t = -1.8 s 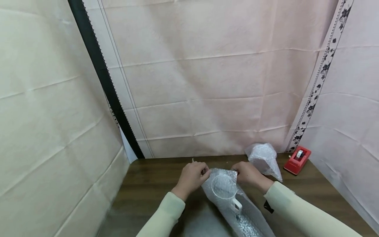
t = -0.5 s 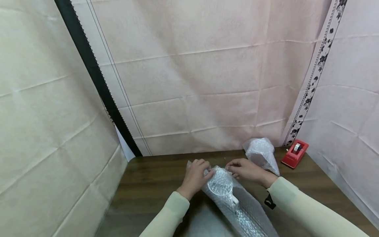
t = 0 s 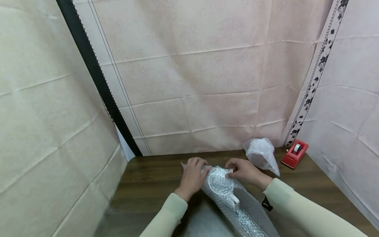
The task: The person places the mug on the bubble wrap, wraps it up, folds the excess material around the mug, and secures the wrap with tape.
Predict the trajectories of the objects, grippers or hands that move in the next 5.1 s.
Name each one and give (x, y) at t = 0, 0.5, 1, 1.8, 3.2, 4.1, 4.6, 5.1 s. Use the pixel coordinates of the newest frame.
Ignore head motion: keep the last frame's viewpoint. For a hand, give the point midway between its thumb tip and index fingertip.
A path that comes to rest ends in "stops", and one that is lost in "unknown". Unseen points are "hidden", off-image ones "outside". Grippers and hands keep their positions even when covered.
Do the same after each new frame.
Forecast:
bubble wrap sheet: (234, 202) (232, 199) (232, 199) (232, 198) (239, 204) (237, 202) (239, 202) (243, 200)
left hand: (207, 166) (183, 166) (187, 166) (197, 161) (224, 178) (216, 181) (215, 183) (217, 184)
right hand: (224, 173) (225, 176) (226, 177) (225, 177) (225, 172) (225, 175) (232, 180) (267, 202)

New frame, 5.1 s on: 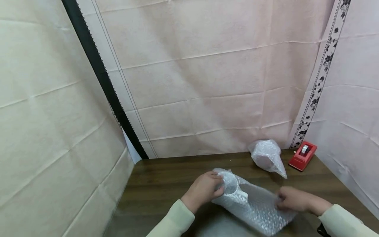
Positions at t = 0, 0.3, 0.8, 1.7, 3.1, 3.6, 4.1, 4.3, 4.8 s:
white mug: (229, 187) (231, 186) (232, 185) (234, 185) (234, 183) stops
bubble wrap sheet: (249, 202) (249, 191) (247, 190) (239, 188) (234, 187) (234, 189) (239, 188) stops
left hand: (221, 186) (223, 189) (224, 193) (234, 192) (230, 178) (232, 184) stops
right hand: (274, 204) (267, 176) (255, 168) (234, 175) (236, 181) (237, 187) (248, 169) (266, 155) (265, 156)

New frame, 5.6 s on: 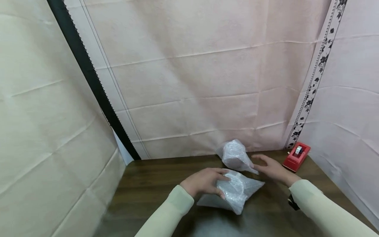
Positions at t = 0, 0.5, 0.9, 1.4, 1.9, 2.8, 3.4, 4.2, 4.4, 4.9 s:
white mug: (233, 188) (233, 187) (241, 188) (275, 191) (291, 190) (288, 177) (286, 174) (292, 176) stops
bubble wrap sheet: (234, 190) (233, 190) (241, 191) (274, 195) (290, 193) (288, 180) (285, 176) (296, 179) stops
left hand: (226, 189) (226, 187) (235, 188) (266, 191) (283, 188) (278, 172) (276, 171) (281, 180) stops
right hand: (249, 161) (243, 185) (252, 182) (291, 177) (299, 179) (294, 177) (289, 176) (294, 160) (298, 154) (293, 157)

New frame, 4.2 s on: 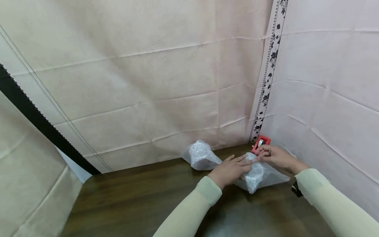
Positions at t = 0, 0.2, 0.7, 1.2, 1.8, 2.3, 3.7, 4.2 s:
piece of clear tape: hidden hidden hidden (257, 147) (257, 167) (254, 178) (257, 182) hidden
right hand: (256, 155) (259, 149) (256, 152) (256, 148) (260, 171) (260, 182) (257, 190) (270, 156)

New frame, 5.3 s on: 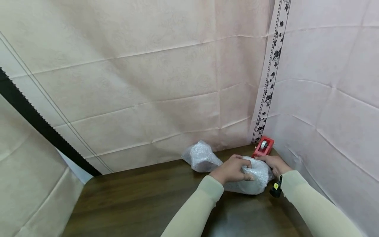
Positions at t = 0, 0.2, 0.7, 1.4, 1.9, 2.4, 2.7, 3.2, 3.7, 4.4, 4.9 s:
white mug: (258, 174) (258, 175) (259, 176) (256, 180) (254, 180) (256, 181) (260, 183) (261, 181) (260, 179) (261, 176) (258, 173)
bubble wrap sheet: (256, 177) (256, 178) (257, 179) (259, 182) (259, 184) (262, 189) (265, 192) (267, 190) (265, 188) (266, 186) (262, 183)
piece of clear tape: hidden hidden hidden hidden hidden hidden hidden hidden hidden (260, 152) (253, 178)
left hand: (251, 175) (251, 177) (251, 181) (244, 188) (242, 178) (246, 179) (253, 182) (253, 183) (253, 183) (253, 178) (251, 175)

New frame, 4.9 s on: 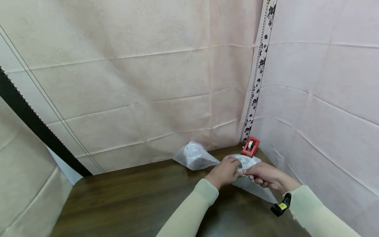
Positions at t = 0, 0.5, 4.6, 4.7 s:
left hand: (240, 171) (239, 171) (235, 176) (234, 176)
right hand: (245, 174) (241, 186) (249, 164) (249, 162)

